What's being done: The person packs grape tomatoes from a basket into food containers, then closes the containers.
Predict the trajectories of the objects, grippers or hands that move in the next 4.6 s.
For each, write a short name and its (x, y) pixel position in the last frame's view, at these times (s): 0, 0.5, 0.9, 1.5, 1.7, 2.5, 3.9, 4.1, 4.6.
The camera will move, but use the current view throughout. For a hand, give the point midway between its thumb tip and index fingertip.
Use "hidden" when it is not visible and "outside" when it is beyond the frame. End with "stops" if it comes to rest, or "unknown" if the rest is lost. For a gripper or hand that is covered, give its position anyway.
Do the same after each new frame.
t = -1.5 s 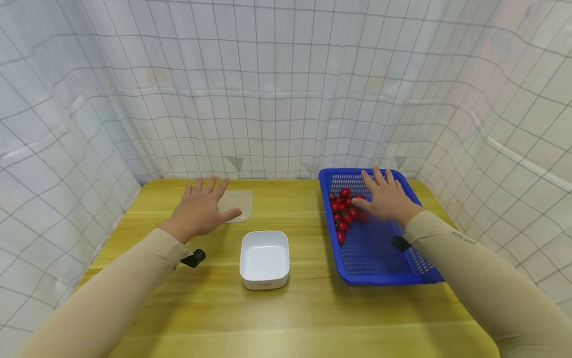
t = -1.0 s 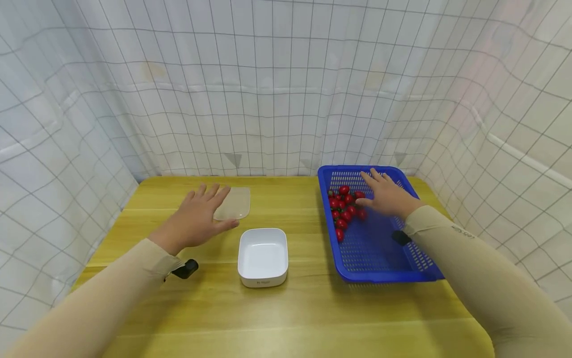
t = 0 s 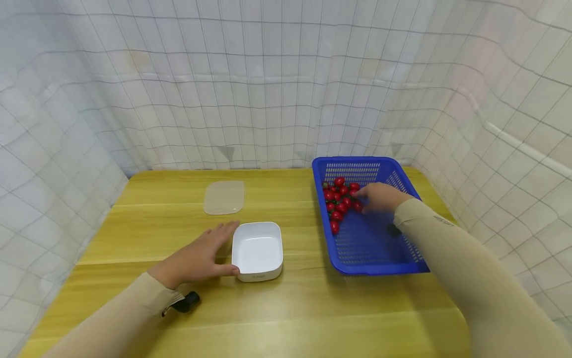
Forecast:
red grape tomato: (357, 207) (357, 207) (355, 210) (358, 202) (357, 194) (321, 190) (257, 230) (256, 230) (247, 259)
right hand: (349, 205) (347, 208) (346, 210) (348, 204) (347, 196) (311, 196) (251, 234) (251, 235) (256, 217)

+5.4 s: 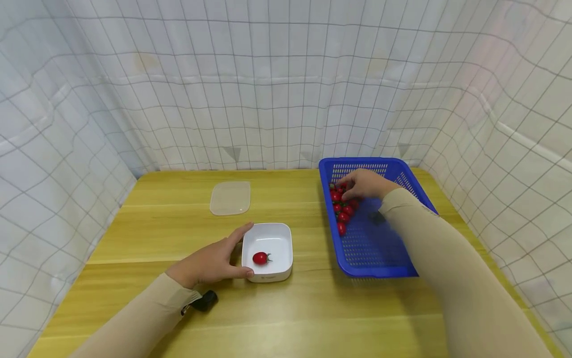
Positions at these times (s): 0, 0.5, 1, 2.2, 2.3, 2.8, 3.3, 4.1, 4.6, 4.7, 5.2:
red grape tomato: (336, 197) (336, 197) (337, 194) (299, 193) (295, 196) (281, 206) (269, 220) (263, 230) (261, 233) (260, 233) (258, 237)
right hand: (330, 191) (325, 198) (326, 197) (289, 198) (285, 200) (271, 212) (259, 225) (253, 233) (251, 236) stops

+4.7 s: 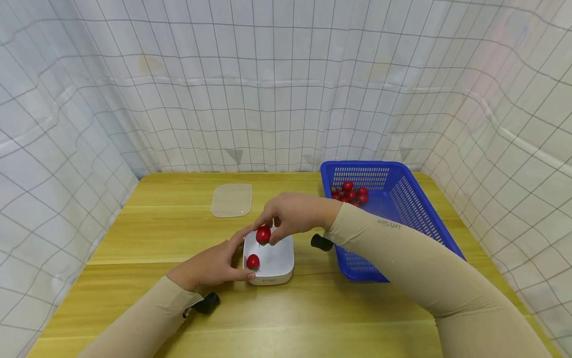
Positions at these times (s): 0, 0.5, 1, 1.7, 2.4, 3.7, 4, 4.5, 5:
red grape tomato: (263, 235) (261, 239) (265, 269) stops
right hand: (252, 238) (251, 241) (252, 238) (325, 178) (338, 188) (336, 193) (336, 191) (336, 187) (335, 180)

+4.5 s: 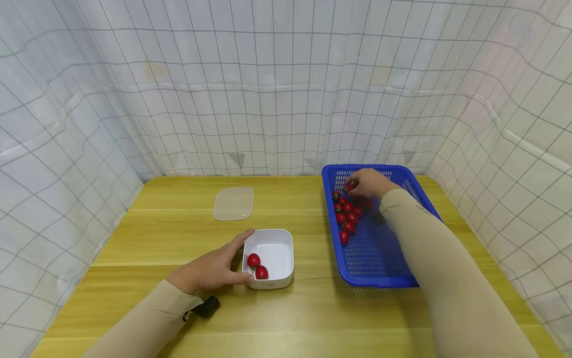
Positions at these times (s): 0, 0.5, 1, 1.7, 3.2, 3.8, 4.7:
red grape tomato: (350, 186) (348, 181) (332, 173) (290, 196) (263, 232) (278, 245) (278, 245)
right hand: (338, 190) (337, 183) (322, 177) (283, 202) (254, 237) (252, 238) (347, 183)

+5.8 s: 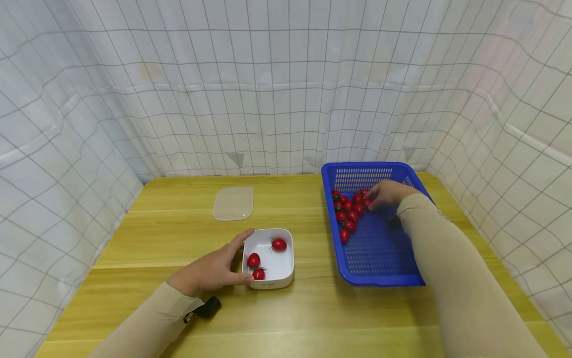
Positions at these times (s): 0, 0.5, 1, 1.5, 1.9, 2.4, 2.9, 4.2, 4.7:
red grape tomato: (367, 203) (367, 204) (368, 204) (368, 205) (368, 204) (370, 201) (369, 184) (286, 214) (269, 228)
right hand: (357, 205) (357, 206) (358, 206) (357, 206) (359, 207) (361, 204) (358, 190) (279, 219) (262, 233)

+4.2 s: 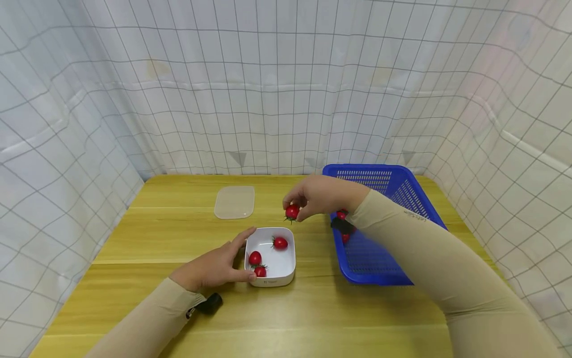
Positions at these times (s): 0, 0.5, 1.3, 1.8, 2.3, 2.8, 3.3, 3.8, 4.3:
red grape tomato: (291, 212) (274, 225) (270, 230) (267, 233) (280, 267) stops
right hand: (282, 217) (266, 230) (260, 234) (257, 236) (275, 205) (340, 182) (356, 207) (353, 213) (353, 215)

